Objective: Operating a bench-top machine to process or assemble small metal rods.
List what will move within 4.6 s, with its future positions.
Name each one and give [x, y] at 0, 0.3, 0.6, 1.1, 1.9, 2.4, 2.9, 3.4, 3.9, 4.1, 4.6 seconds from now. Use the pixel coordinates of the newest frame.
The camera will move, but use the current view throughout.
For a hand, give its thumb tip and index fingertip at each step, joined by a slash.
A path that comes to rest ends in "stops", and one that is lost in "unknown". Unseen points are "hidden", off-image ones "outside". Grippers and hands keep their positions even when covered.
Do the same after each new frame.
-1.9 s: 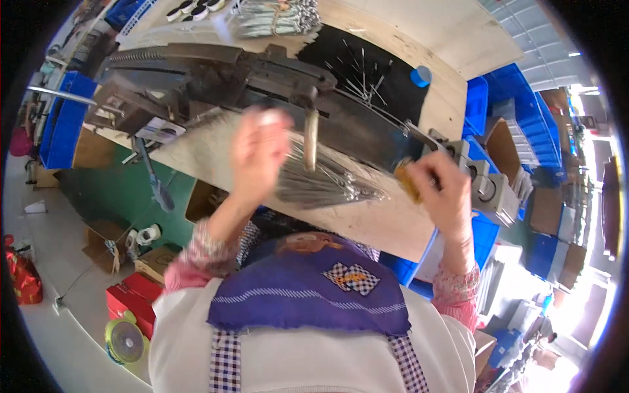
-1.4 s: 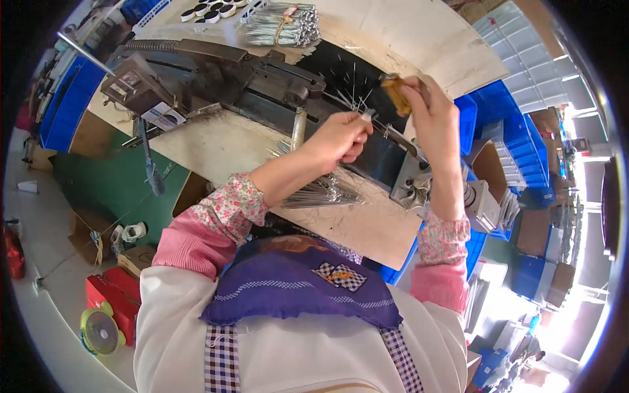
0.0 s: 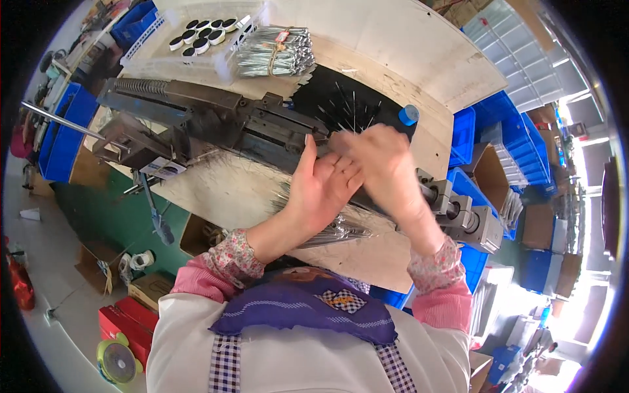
small yellow channel holder: hidden [347, 149] [343, 145] [338, 143] [343, 172] [346, 188] stops
small flat metal plate: [343, 141] [346, 140] [352, 140] hidden hidden [459, 219] [423, 187] [370, 167] [399, 173] [375, 170] [342, 139]
tape-wrapped clamp lever: [307, 191] [307, 191] [307, 191] [307, 191] [307, 191] [307, 191] [307, 191] [288, 169] [247, 157] stops
blue-handled lever: [161, 225] [161, 225] [161, 225] [161, 225] [161, 225] [122, 227] [155, 230] stops
thin hairpin wire: hidden hidden hidden hidden hidden [415, 211] [393, 174] [389, 174] [386, 174] [367, 153] [364, 153]
left hand: [306, 135]/[355, 145] [302, 139]/[350, 142] [303, 134]/[350, 140] [298, 135]/[343, 140] [335, 191]/[347, 178] [130, 228]/[103, 221] [292, 210]/[293, 216] [267, 149]/[287, 155] [377, 180]/[372, 183] [351, 162]/[355, 159] [250, 139]/[267, 162]
right hand: [361, 157]/[350, 137] [364, 148]/[357, 137] [368, 150]/[361, 141] [364, 157]/[360, 135] [342, 237]/[338, 233] [441, 206]/[442, 203] [404, 179]/[403, 171] [382, 171]/[376, 161] [391, 156]/[394, 147] [375, 169]/[373, 162] [333, 142]/[335, 135]

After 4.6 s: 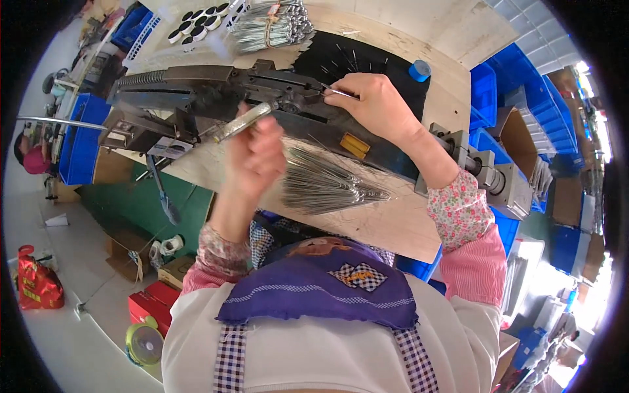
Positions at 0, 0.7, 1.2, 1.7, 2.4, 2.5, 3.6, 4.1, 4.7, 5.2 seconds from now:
small yellow channel holder: [355, 145] [355, 133] [423, 152] [339, 98] [337, 94] [337, 94] [331, 97] [350, 120] [356, 127] [356, 127]
small flat metal plate: [341, 93] [403, 119] [451, 146] [355, 95] [338, 96] [336, 96] hidden [370, 178] [473, 154] [407, 161]
tape-wrapped clamp lever: [244, 122] [300, 144] stops
blue-handled lever: [168, 205] [168, 205] [168, 205] [168, 205] [168, 205] [168, 205] [168, 205] [168, 205] [138, 213] [174, 200]
sliding steel clamp carriage: [275, 88] [290, 85] [271, 90] stops
thin hairpin wire: hidden hidden hidden hidden hidden hidden hidden hidden [406, 140] [358, 169]
left hand: [244, 106]/[259, 124] [199, 132]/[212, 141] [397, 131]/[394, 151] [347, 102]/[358, 118] [298, 93]/[351, 96] [299, 96]/[351, 97] [293, 89]/[340, 93] [348, 120]/[349, 123] [149, 207]/[122, 201] [332, 207]/[335, 179]
right hand: [331, 98]/[334, 91] [362, 131]/[368, 128] [426, 141]/[436, 142] [363, 100]/[352, 92] [365, 119]/[340, 102] [369, 106]/[348, 91] [367, 118]/[361, 95] [377, 182]/[374, 165] [451, 142]/[448, 136] [380, 146]/[371, 143]

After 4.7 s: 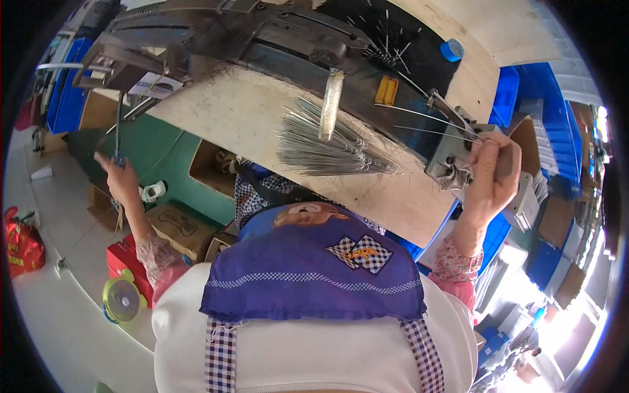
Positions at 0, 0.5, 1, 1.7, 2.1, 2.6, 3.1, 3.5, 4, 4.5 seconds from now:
small flat metal plate: [504, 162] [449, 152] [414, 95] [425, 99] [380, 57] [345, 43] [418, 52] [374, 55] [363, 56] hidden
tape-wrapped clamp lever: [330, 104] [330, 104] [351, 78] [251, 62] [251, 62] [258, 55] [258, 54] [258, 54] [317, 94] [321, 93]
blue-handled lever: [119, 160] [159, 148] stops
thin hairpin wire: [437, 124] [394, 142] [356, 24] [411, 99] [406, 81] [399, 57] [389, 33] [404, 53] [421, 77] [435, 103]
left hand: [132, 153]/[103, 148] [350, 183]/[357, 150] [363, 96]/[369, 112] [407, 103]/[396, 105] [325, 82]/[325, 86] [245, 21]/[286, 37] [253, 26]/[297, 47] [260, 30]/[305, 49] [324, 113]/[317, 101] [205, 74]/[218, 81]
right hand: [485, 142]/[484, 135] [421, 126]/[411, 119] [426, 102]/[418, 84] [425, 97]/[430, 93] [371, 61]/[376, 50] [356, 51]/[357, 43] [401, 50]/[411, 45] [368, 58]/[374, 53] [369, 70]/[374, 58] [387, 92]/[407, 87]

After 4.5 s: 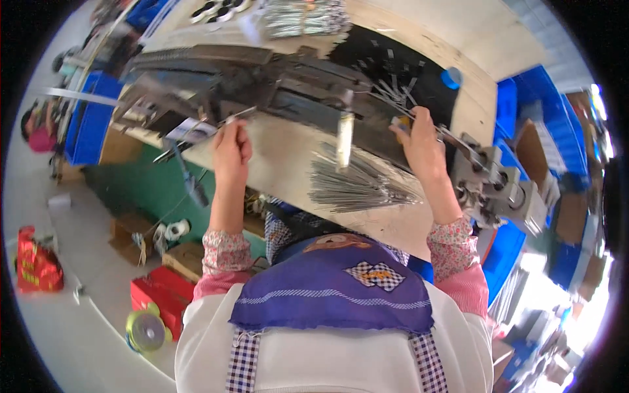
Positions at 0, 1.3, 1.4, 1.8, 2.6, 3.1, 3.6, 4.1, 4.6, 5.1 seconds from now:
small yellow channel holder: [401, 126] [392, 103] [391, 104] [389, 106] [388, 103] [389, 103] [379, 99] [398, 130] [393, 140] [393, 140]
small flat metal plate: hidden [398, 78] [398, 79] [400, 96] [396, 97] [393, 91] [394, 148] [392, 194] [371, 198] [494, 193]
blue-handled lever: [195, 189] [195, 189] [195, 189] [195, 189] [195, 189] [195, 189] [195, 189] [195, 189] [168, 196] [190, 193]
left hand: [231, 119]/[244, 125] [376, 92]/[415, 108] [369, 89]/[410, 104] [344, 94]/[395, 103] [345, 85]/[395, 97] [344, 86]/[394, 98] [338, 84]/[387, 97] [388, 125]/[390, 127] [176, 185]/[143, 174] [359, 217]/[336, 143]
right hand: [396, 125]/[414, 119] [398, 89]/[388, 86] [406, 89]/[395, 82] [415, 107]/[410, 98] [415, 110]/[407, 100] [418, 109]/[406, 98] [407, 126]/[402, 94] [400, 193]/[399, 183] [382, 196]/[380, 188] [470, 182]/[473, 175]

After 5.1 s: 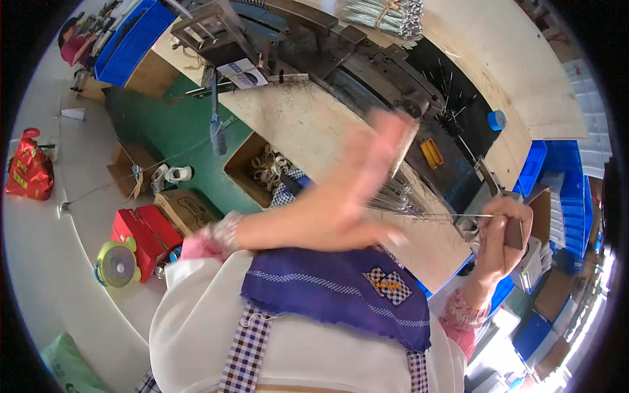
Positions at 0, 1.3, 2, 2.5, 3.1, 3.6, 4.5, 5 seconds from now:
small yellow channel holder: [431, 152] [431, 152] [431, 152] [431, 152] [431, 152] [431, 152] [431, 169] [431, 177]
small flat metal plate: [513, 233] [482, 160] [443, 104] [426, 95] [483, 111] [442, 104] hidden hidden
tape-wrapped clamp lever: [403, 147] [403, 147] [340, 83] [358, 86] [365, 94] [363, 103] [391, 134] [391, 134]
sliding steel clamp carriage: [398, 77] [398, 77] [398, 77] [398, 77] [398, 77] [398, 77] [398, 77] [382, 73]
thin hairpin wire: [454, 215] [465, 165] hidden hidden [471, 139] hidden hidden [452, 128]
left hand: [387, 211]/[393, 133] [453, 165]/[442, 163] [346, 68]/[342, 105] [356, 53]/[397, 100] [408, 142]/[412, 169] [372, 105]/[377, 137] [350, 133]/[348, 139] [278, 81]/[288, 87]
right hand: [496, 215]/[500, 210] [475, 150]/[479, 147] [431, 105]/[438, 105] [424, 103]/[434, 106] [471, 106]/[479, 102] [430, 107]/[436, 109] [435, 152]/[433, 137] [438, 177]/[445, 177]

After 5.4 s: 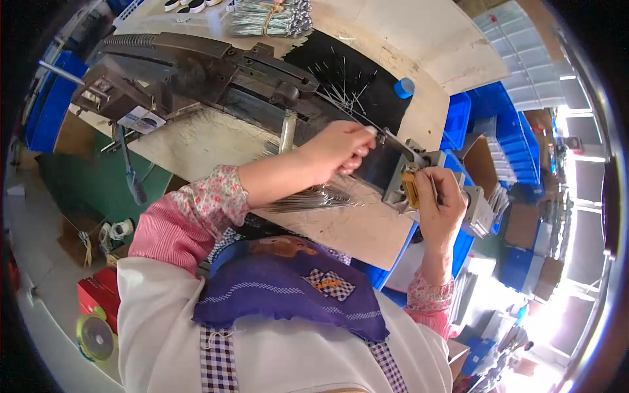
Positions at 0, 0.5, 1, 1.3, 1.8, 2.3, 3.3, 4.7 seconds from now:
small yellow channel holder: [410, 189] [338, 109] [347, 109] [342, 102] [340, 106] [339, 104] [337, 99] [336, 137]
small flat metal plate: [433, 189] [363, 102] [354, 101] [348, 101] [338, 100] [347, 100] hidden [434, 183]
left hand: [376, 133]/[370, 150] [342, 111]/[348, 129] [318, 88]/[361, 108] [301, 90]/[351, 105] [302, 98]/[346, 105] [299, 87]/[344, 102] [306, 84]/[315, 116] [213, 176]/[185, 140]
right hand: [415, 174]/[422, 174] [357, 114]/[348, 108] [368, 94]/[363, 79] [364, 134]/[351, 108] [366, 116]/[358, 104] [363, 114]/[356, 102] [360, 130]/[358, 96] [418, 172]/[413, 172]

